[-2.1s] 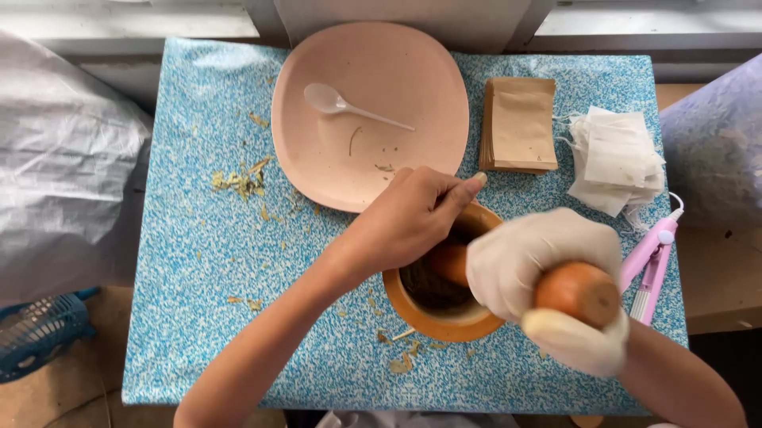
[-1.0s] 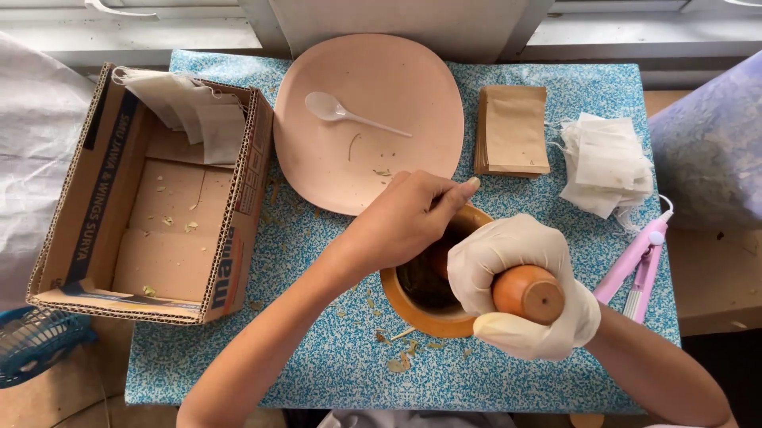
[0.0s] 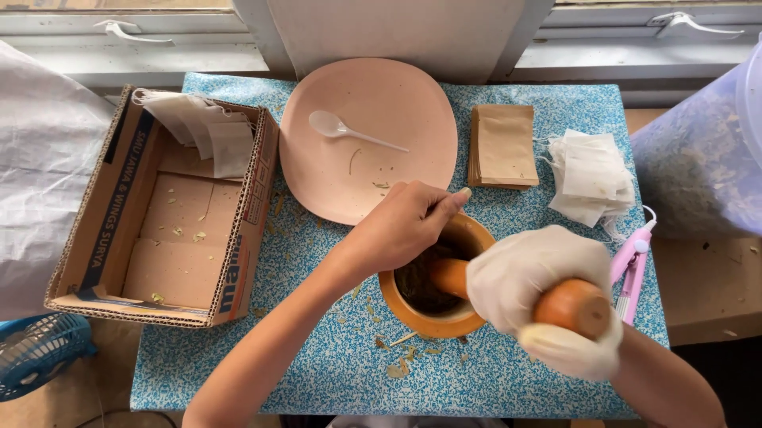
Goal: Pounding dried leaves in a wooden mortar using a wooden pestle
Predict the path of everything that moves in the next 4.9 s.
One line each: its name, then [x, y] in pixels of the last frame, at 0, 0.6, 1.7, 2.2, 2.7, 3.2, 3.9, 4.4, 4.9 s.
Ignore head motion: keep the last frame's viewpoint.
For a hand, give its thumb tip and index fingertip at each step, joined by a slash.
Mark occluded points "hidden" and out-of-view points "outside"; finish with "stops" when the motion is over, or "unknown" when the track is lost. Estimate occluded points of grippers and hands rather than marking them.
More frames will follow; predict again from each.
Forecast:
wooden pestle: [557, 303] [533, 295] [511, 306] [521, 329] [547, 354] [492, 338] [529, 341] [492, 326] [493, 346]
right hand: [513, 335]/[529, 331] [464, 319]/[497, 321] [447, 339]/[482, 332] [454, 370]/[495, 352] [492, 408]/[517, 376] [432, 387]/[465, 364] [468, 391]/[494, 371] [426, 369]/[465, 354] [429, 394]/[471, 359]

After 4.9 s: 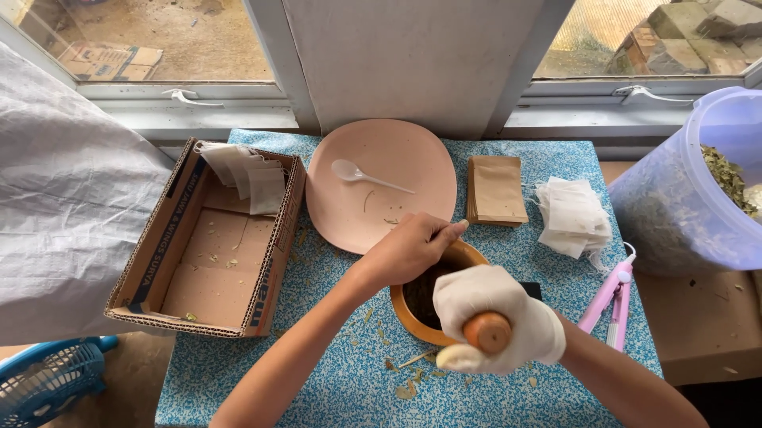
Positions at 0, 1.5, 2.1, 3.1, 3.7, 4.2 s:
wooden pestle: [482, 328] [480, 316] [496, 327] [484, 305] [498, 303] [494, 308]
right hand: [433, 363]/[466, 343] [433, 346]/[459, 334] [442, 350]/[472, 339] [434, 325]/[461, 327] [450, 327]/[474, 319] [458, 343]/[473, 333]

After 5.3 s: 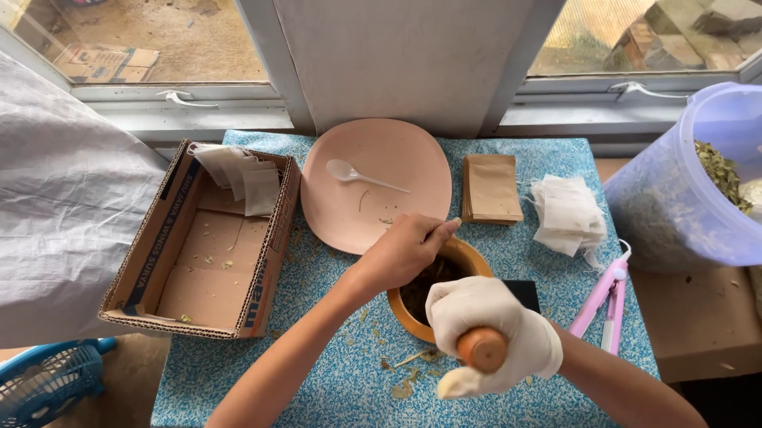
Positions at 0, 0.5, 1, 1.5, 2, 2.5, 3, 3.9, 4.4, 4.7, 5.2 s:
wooden pestle: [477, 344] [458, 324] [457, 331] [519, 324] [495, 310] [473, 301] [485, 316] [490, 296] [508, 322] [475, 307] [477, 288]
left hand: [459, 223]/[423, 250] [460, 228]/[431, 259] [477, 227]/[437, 247] [467, 226]/[434, 255] [462, 227]/[429, 256] [457, 221]/[443, 257] stops
right hand: [437, 397]/[458, 358] [420, 365]/[439, 336] [419, 373]/[435, 339] [474, 362]/[496, 348] [440, 340]/[470, 327] [426, 340]/[456, 327] [433, 348]/[465, 334] [436, 315]/[458, 322] [446, 346]/[483, 337] [422, 332]/[457, 325] [426, 311]/[450, 308]

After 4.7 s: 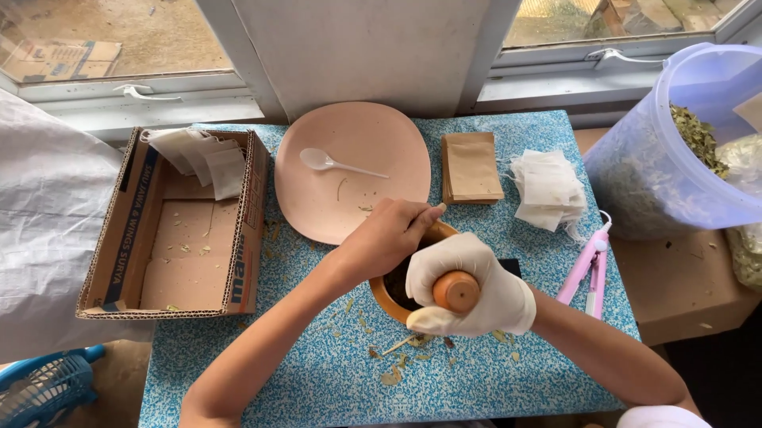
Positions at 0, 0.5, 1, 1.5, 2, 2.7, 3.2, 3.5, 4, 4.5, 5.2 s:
wooden pestle: [452, 290] [454, 270] [452, 276] [455, 295] [468, 294] [460, 283] [491, 285] [473, 273] [497, 280] [485, 280] [481, 266]
right hand: [398, 318]/[434, 309] [403, 296]/[428, 292] [402, 306]/[432, 298] [399, 325]/[434, 313] [429, 333]/[443, 310] [420, 321]/[441, 296] [459, 336]/[471, 304] [439, 317]/[453, 291] [470, 331]/[474, 299] [431, 310]/[462, 298] [431, 280]/[444, 292]

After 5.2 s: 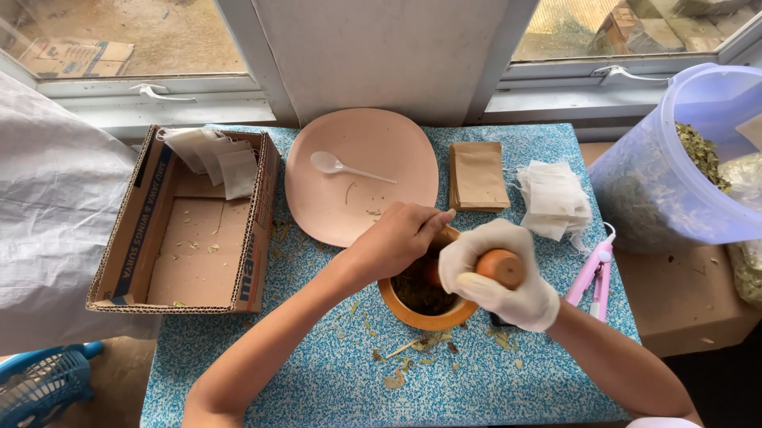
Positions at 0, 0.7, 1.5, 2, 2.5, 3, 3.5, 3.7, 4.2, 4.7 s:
wooden pestle: [493, 269] [479, 275] [482, 270] [484, 300] [534, 323] [499, 257] [492, 279] [495, 278] [481, 286] [487, 281]
right hand: [444, 281]/[455, 294] [438, 287]/[454, 302] [437, 280]/[448, 296] [438, 326]/[461, 323] [467, 359]/[507, 352] [492, 270]/[476, 288] [477, 279]/[472, 314] [476, 278]/[477, 316] [449, 298]/[462, 323] [461, 296]/[469, 318]

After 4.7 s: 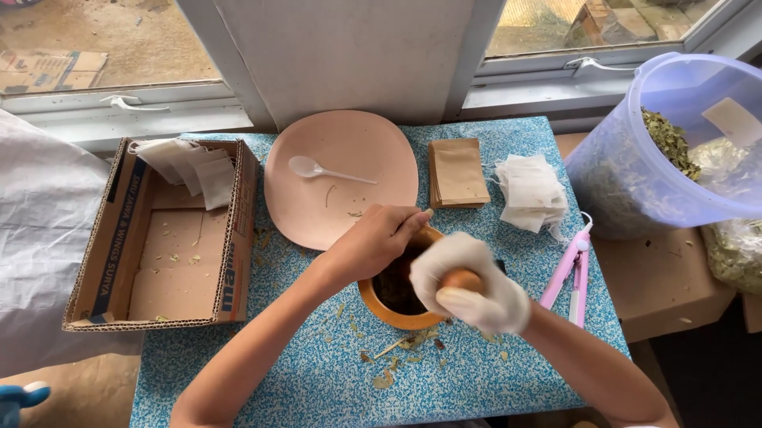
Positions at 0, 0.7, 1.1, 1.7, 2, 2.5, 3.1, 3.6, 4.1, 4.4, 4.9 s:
wooden pestle: [457, 281] [466, 272] [458, 270] [484, 281] [473, 270] [483, 272] [453, 270] [446, 289] [454, 298] [436, 287] [452, 285]
right hand: [430, 297]/[442, 318] [447, 288]/[453, 311] [439, 285]/[447, 307] [469, 303]/[469, 318] [439, 283]/[454, 309] [451, 279]/[474, 317] [425, 282]/[443, 310] [413, 300]/[432, 321] [424, 312]/[441, 332] [401, 304]/[424, 317] [422, 303]/[439, 324]

